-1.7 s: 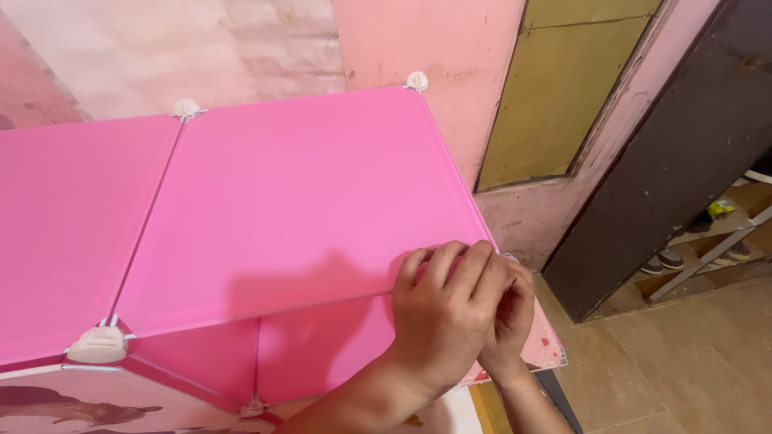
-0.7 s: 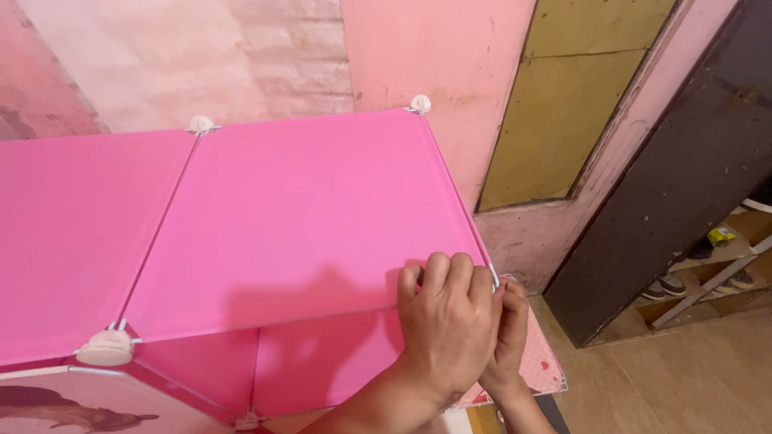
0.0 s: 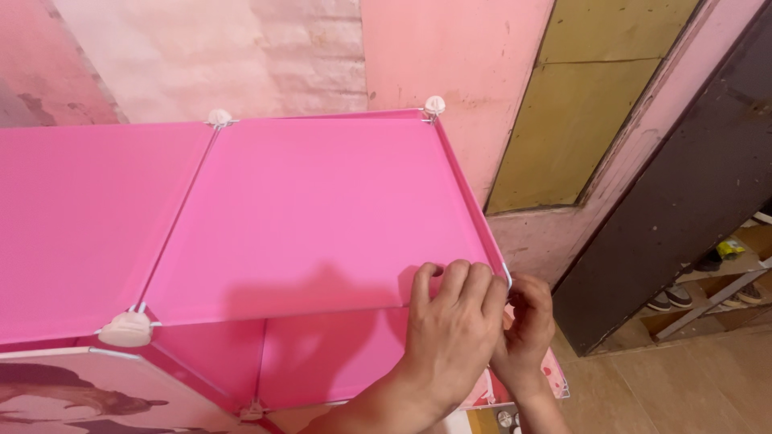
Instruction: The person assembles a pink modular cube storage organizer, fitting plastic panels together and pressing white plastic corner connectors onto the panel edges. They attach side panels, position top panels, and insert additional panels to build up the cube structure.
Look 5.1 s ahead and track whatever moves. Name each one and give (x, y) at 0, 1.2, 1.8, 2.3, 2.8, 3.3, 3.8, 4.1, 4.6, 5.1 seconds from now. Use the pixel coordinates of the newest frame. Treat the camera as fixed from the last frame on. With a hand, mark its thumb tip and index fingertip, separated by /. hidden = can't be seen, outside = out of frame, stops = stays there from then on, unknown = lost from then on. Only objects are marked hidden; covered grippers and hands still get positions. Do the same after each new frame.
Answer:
pink square plastic panel: (326, 217) (316, 208) (310, 216) (304, 220) (307, 223) stops
left hand: (493, 307)/(493, 289) (402, 312)/(394, 296) (163, 317)/(126, 296) (165, 316)/(136, 293) (162, 318)/(142, 299) (163, 317)/(141, 301) (166, 320)/(140, 302) (168, 319)/(143, 301) (176, 323)/(141, 295) (188, 316)/(165, 304)
right hand: (488, 300)/(512, 278) (440, 311)/(453, 305) (228, 315)/(209, 285) (185, 317)/(160, 289) (183, 321)/(161, 296) (186, 322)/(165, 298) (191, 320)/(167, 299) (188, 318)/(167, 299) (205, 311)/(182, 280) (193, 309)/(181, 282)

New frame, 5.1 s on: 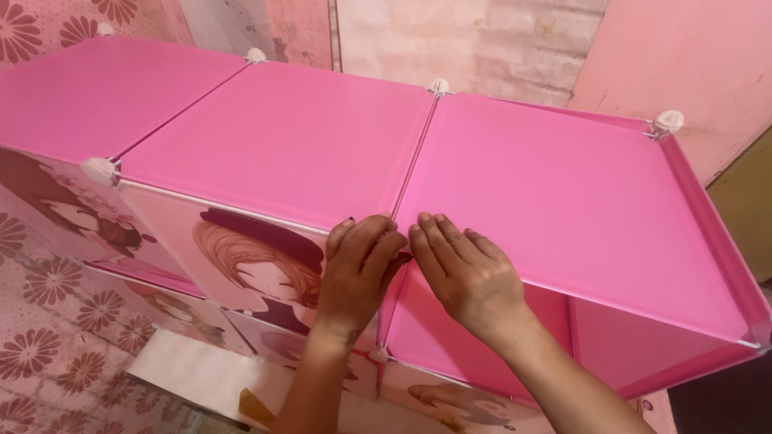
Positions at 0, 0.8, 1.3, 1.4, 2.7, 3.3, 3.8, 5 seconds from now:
pink square plastic panel: (564, 205) (578, 188) (544, 205) (544, 202) (524, 234) (518, 118) (684, 179) (655, 359)
left hand: (407, 255)/(400, 239) (407, 254)/(400, 237) (402, 250)/(410, 227) (404, 253)/(409, 226) (482, 327)/(495, 242) (449, 300)/(407, 245) (562, 322)/(531, 255) (601, 387)/(593, 350)
right hand: (424, 250)/(422, 224) (441, 230)/(432, 212) (467, 264)/(458, 239) (494, 265)/(483, 244) (554, 351)/(556, 333) (626, 320)/(655, 283) outside (672, 431)/(692, 433)

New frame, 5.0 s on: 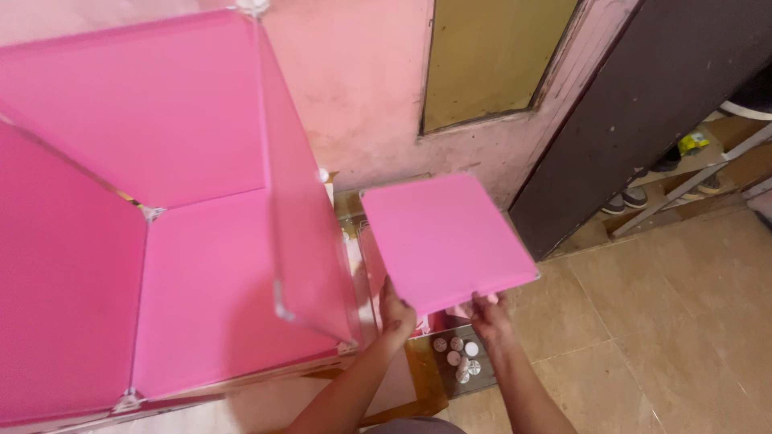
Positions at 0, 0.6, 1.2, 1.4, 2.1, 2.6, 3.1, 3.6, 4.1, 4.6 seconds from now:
pink square plastic panel: (446, 241) (435, 269) (435, 283) stops
pink square plastic panel: (302, 217) (302, 217) (302, 217) (302, 217) (306, 200) (299, 202) (297, 212) (298, 210) (298, 210) (263, 231)
left hand: (401, 298)/(387, 266) (384, 320)/(375, 297) (416, 292)/(416, 269) (421, 302)/(421, 278) (342, 361)/(317, 292) (348, 364)/(326, 298) (352, 367)/(320, 295) (350, 369)/(320, 295) (344, 368)/(319, 302) (216, 249)/(233, 182)
right hand: (475, 296)/(495, 285) (449, 321)/(443, 312) (411, 285)/(404, 283) (401, 262)/(388, 256) (314, 332)/(332, 328) (319, 326)/(329, 325) (331, 319)/(340, 331) (334, 317)/(342, 320) (333, 323)/(333, 319) (358, 198)/(340, 212)

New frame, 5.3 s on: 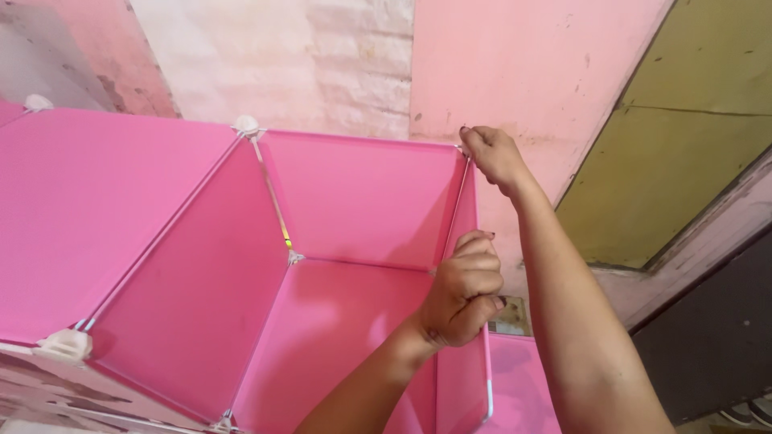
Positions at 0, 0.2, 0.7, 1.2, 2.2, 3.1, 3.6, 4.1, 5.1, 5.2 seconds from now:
pink square plastic panel: (463, 356) (463, 359) (463, 362) (465, 367) (463, 370) (467, 330) (466, 337) (459, 331) (456, 321) (458, 322)
left hand: (492, 308)/(477, 303) (493, 311)/(478, 305) (495, 315)/(485, 307) (497, 315)/(494, 302) (493, 320)/(482, 309) (488, 243)/(486, 261) (501, 240)/(492, 252) (484, 235)/(481, 243) (451, 208)/(465, 175) (446, 188)/(459, 150)
right hand: (465, 131)/(466, 155) (464, 132)/(466, 157) (466, 135)/(469, 154) (466, 135)/(471, 153) (466, 135)/(471, 155) (466, 129)/(465, 152) (467, 131)/(469, 153) (484, 139)/(471, 158) (474, 220)/(465, 201) (478, 225)/(465, 211)

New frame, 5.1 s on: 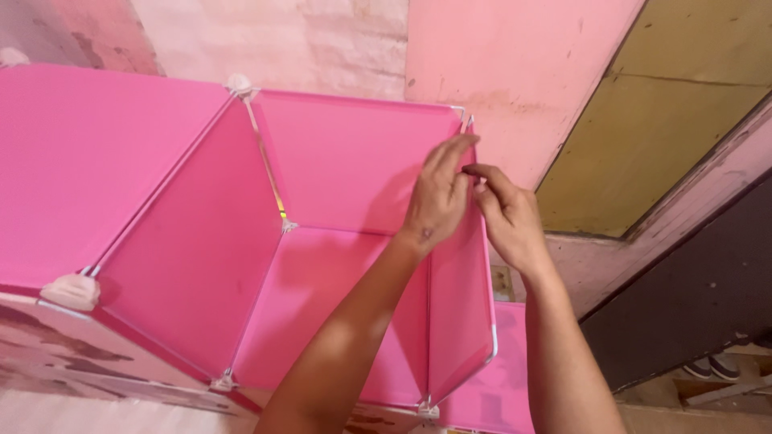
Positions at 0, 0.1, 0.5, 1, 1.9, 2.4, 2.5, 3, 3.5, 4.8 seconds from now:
pink square plastic panel: (460, 283) (461, 285) (461, 285) (460, 286) (467, 264) (470, 256) (471, 257) (482, 259) (485, 265) (482, 274)
left hand: (454, 173)/(469, 139) (448, 154)/(462, 115) (444, 149)/(465, 103) (440, 142)/(464, 99) (423, 365)/(439, 334) (423, 419)/(428, 402) (425, 419)/(427, 407) (421, 418)/(426, 409) (419, 416)/(423, 409) (478, 343)/(473, 303)
right hand: (478, 183)/(469, 165) (482, 189)/(469, 176) (473, 188)/(478, 203) (478, 199)/(481, 208) (462, 355)/(458, 327) (435, 387)/(441, 399) (436, 386)/(442, 400) (440, 383)/(443, 386) (439, 387)/(442, 387) (482, 393)/(493, 354)

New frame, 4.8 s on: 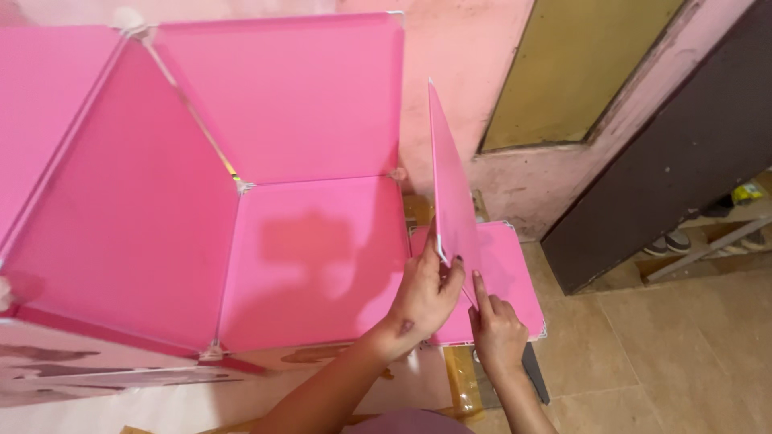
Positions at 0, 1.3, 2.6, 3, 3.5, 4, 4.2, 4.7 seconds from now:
pink square plastic panel: (455, 199) (475, 276) (469, 276) stops
left hand: (461, 257)/(450, 219) (476, 328)/(479, 314) (471, 330)/(485, 315) (402, 325)/(415, 305) (398, 340)/(399, 329) (401, 345)/(402, 330) stops
right hand: (472, 308)/(477, 270) (483, 321)/(475, 322) (471, 352)/(475, 347) (433, 316)/(422, 322) (404, 332)/(419, 335) (408, 332)/(419, 334) (407, 335)/(418, 336) (407, 340)/(418, 337)

